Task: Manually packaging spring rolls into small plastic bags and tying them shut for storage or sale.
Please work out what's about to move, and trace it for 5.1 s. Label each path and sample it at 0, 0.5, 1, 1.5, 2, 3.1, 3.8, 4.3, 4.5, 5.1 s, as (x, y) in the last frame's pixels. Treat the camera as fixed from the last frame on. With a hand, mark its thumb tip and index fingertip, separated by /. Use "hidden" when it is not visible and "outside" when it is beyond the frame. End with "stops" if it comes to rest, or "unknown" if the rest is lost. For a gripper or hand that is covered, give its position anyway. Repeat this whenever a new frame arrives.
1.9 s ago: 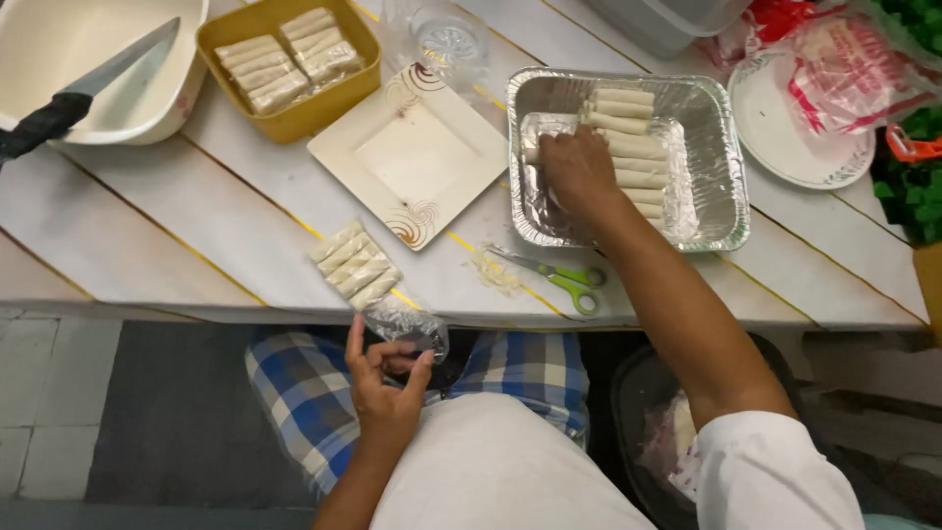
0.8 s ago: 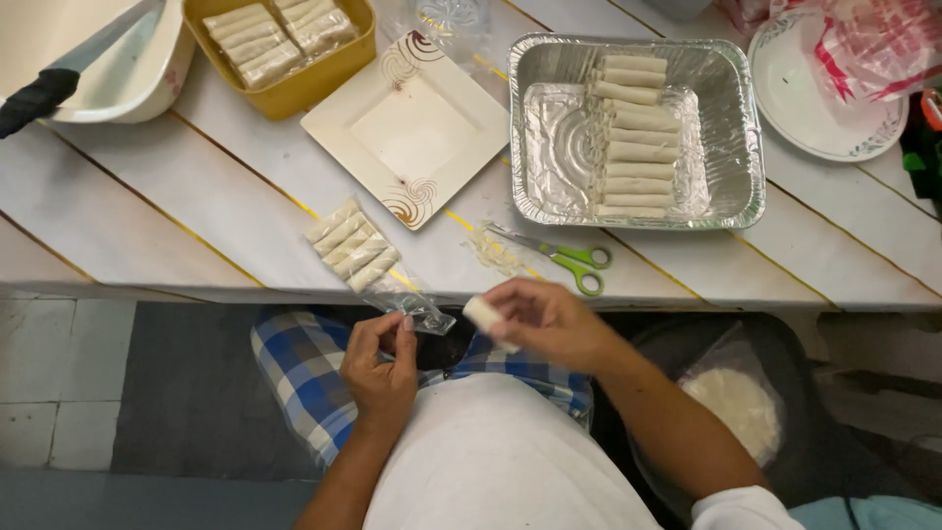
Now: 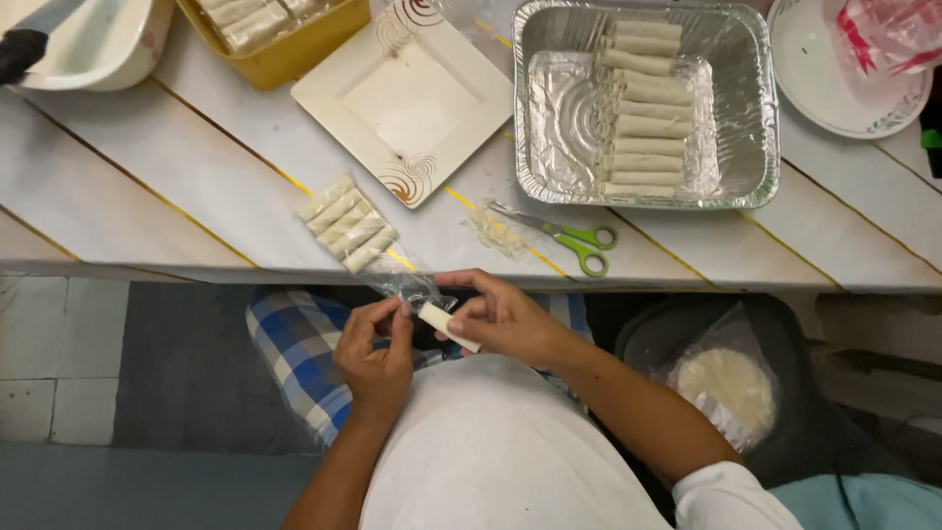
white spring roll: (449, 327) (434, 310) (431, 294) (419, 288) (415, 307) (402, 280) (389, 282) (385, 284) (386, 285) (395, 284)
left hand: (403, 304)/(400, 298) (401, 308)/(401, 303) (412, 316)/(411, 313) (405, 318)/(404, 318) (406, 317)/(406, 317) (400, 318)/(399, 318) (360, 311)/(359, 311) (371, 315)/(369, 315) (377, 323)/(375, 323) (374, 323)/(372, 320)
right hand: (449, 328)/(435, 278) (430, 309)/(427, 276) (432, 292)/(435, 272) (425, 316)/(428, 265) (429, 320)/(423, 272) (407, 300)/(416, 261) (413, 286)/(418, 277) (392, 300)/(398, 269) (392, 292)/(398, 277) (420, 304)/(415, 301)

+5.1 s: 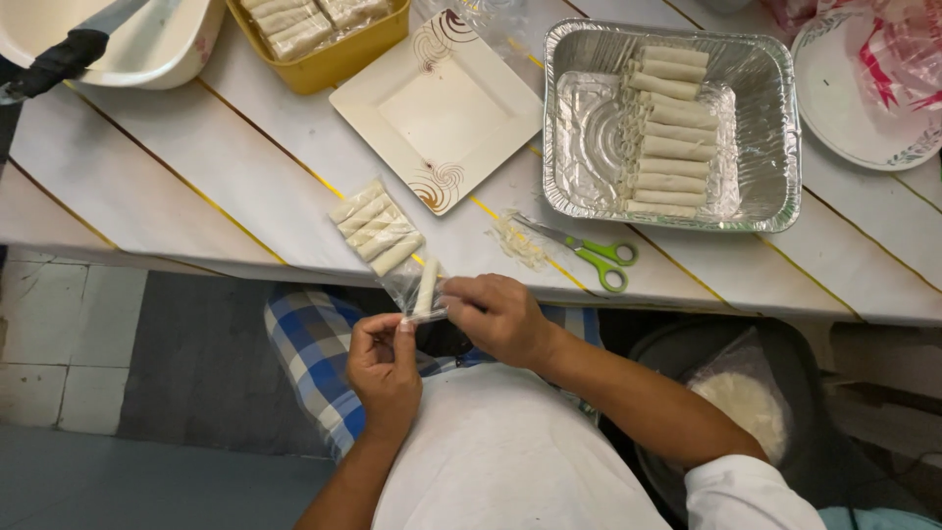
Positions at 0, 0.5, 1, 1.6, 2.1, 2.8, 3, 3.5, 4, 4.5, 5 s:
left hand: (403, 324)/(401, 321) (434, 321)/(431, 323) (459, 332)/(435, 334) (437, 315)/(429, 311) (444, 324)/(438, 324) (450, 326)/(445, 325) (452, 325)/(448, 325) (453, 323)/(449, 323) (454, 325)/(452, 325) (449, 325)/(449, 327) (453, 331)/(453, 334)
right hand: (451, 308)/(446, 305) (449, 300)/(442, 291) (443, 295)/(443, 289) (440, 304)/(420, 285) (446, 308)/(453, 314) (444, 296)/(449, 297) (440, 303)/(445, 301) (430, 296)/(443, 292) (419, 293)/(428, 283) (411, 281)/(431, 271) (435, 313)/(448, 315)

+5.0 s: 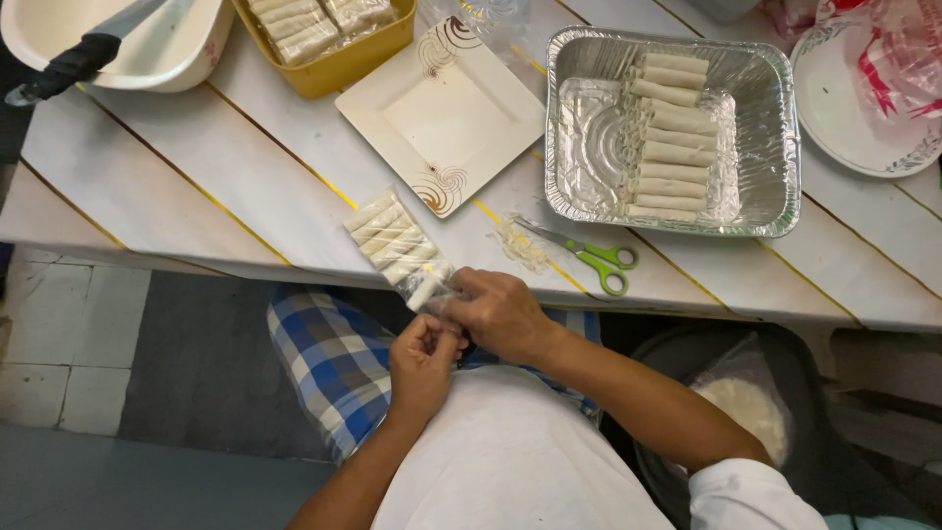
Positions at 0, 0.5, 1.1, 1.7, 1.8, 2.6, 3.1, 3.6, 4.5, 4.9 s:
clear plastic bag of spring rolls: (403, 255) (407, 255) (406, 255) (403, 255) (400, 255) (406, 254) (391, 237) (355, 227) (359, 202) (352, 220)
white spring roll: (427, 289) (428, 277) (427, 282) (421, 281) (418, 280) (422, 279) (408, 260) hidden hidden hidden
left hand: (457, 332)/(457, 334) (453, 330)/(455, 335) (450, 328)/(451, 335) (454, 333)/(455, 339) (453, 334)/(454, 340) (422, 316)/(422, 320) (397, 270)/(392, 279) (366, 244)/(353, 206) (355, 173)/(331, 164) (340, 178)/(314, 175)
right hand: (439, 313)/(451, 314) (450, 296)/(463, 307) (449, 304)/(465, 296) (414, 289)/(431, 256) (417, 288)/(429, 257) (457, 274)/(460, 266) (426, 256)/(432, 247) (376, 222)/(386, 220) (378, 186)/(387, 143) (364, 179)/(380, 173)

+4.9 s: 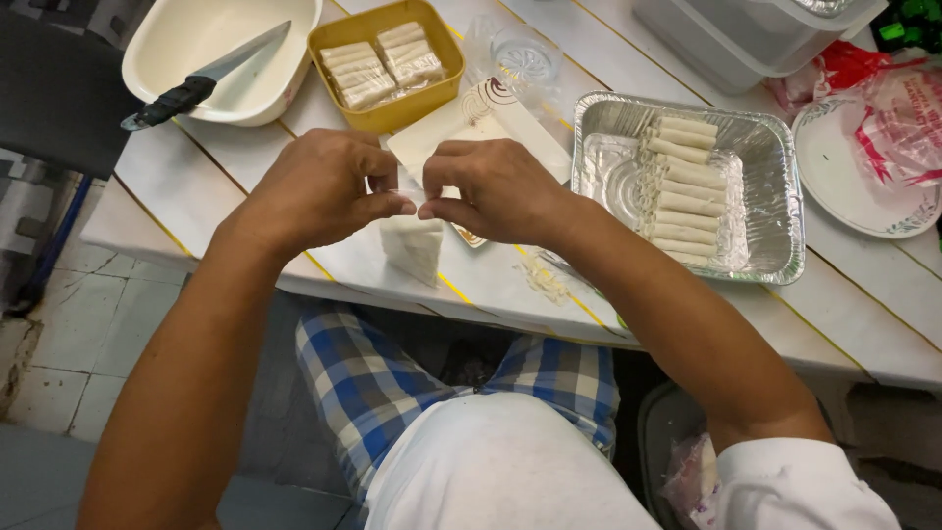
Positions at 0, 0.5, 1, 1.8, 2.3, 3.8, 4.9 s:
clear plastic bag of spring rolls: (412, 240) (408, 244) (403, 244) (407, 248) (411, 250) (413, 222) (387, 251)
left hand: (405, 205)/(384, 201) (407, 207)/(381, 202) (402, 203)/(380, 201) (402, 208)/(384, 205) (409, 213)/(394, 212) (408, 187)/(378, 179) (433, 365)/(443, 324)
right hand: (425, 207)/(441, 202) (438, 235)/(432, 213) (426, 241)/(428, 231) (438, 246)/(435, 240) (449, 246)/(442, 243) (431, 200)/(443, 189) (445, 265)/(445, 268)

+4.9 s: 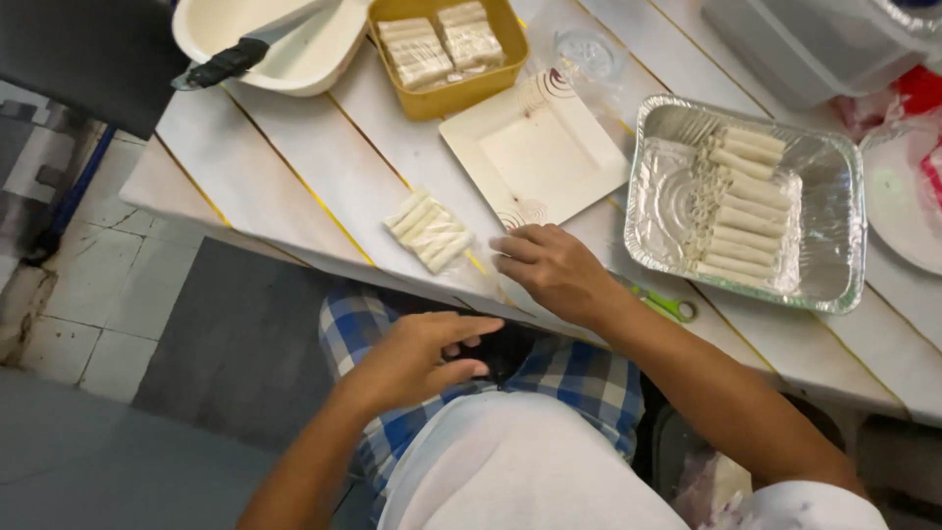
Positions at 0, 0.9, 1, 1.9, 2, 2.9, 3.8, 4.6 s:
clear plastic bag of spring rolls: (442, 243) (464, 248) (462, 244) (458, 244) (458, 245) (449, 245) (441, 259) (487, 267)
white spring roll: (449, 252) (467, 251) (468, 251) (462, 255) (463, 256) (458, 254) (443, 265) hidden
left hand: (485, 368)/(497, 325) (473, 268)/(455, 220) (471, 275)/(451, 234) (502, 309)/(501, 312) (504, 308)/(502, 311) (514, 311)/(513, 314) (444, 313)/(412, 280) (418, 301)/(460, 297)
right hand: (501, 263)/(500, 266) (522, 299)/(529, 299) (524, 303)/(528, 295) (512, 295)/(530, 266) (506, 288)/(521, 259) (494, 245)/(483, 238) (486, 276)/(465, 245) (509, 256)/(497, 256)

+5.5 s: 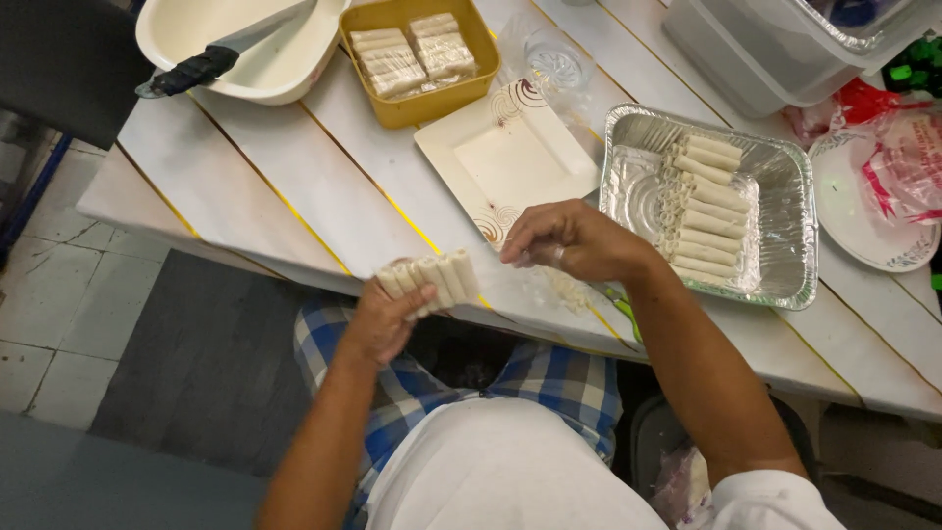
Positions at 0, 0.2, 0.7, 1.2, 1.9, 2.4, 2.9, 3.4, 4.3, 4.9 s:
clear plastic bag of spring rolls: (446, 281) (438, 260) (434, 245) (431, 243) (437, 279) (418, 300) (426, 310) (426, 331) (480, 373) (509, 402)
white spring roll: (465, 274) (457, 256) (454, 242) (451, 241) (460, 275) (434, 295) (437, 299) (433, 325) (492, 366) (512, 394)
left hand: (438, 290)/(428, 265) (428, 274)/(417, 243) (425, 260)/(420, 225) (423, 259)/(418, 224) (425, 287)/(420, 255) (396, 311)/(387, 283) (398, 312)/(400, 298) (361, 349)/(400, 309) (459, 341)/(478, 333) (486, 384)/(499, 379)
right hand: (519, 259)/(506, 259) (518, 248)/(496, 245) (510, 290)/(494, 257) (464, 241)/(471, 230) (501, 266)/(495, 263) (492, 259)/(486, 244) (470, 251)/(480, 210) (445, 260)/(438, 259) (463, 289)/(455, 286) (511, 283)/(523, 287)

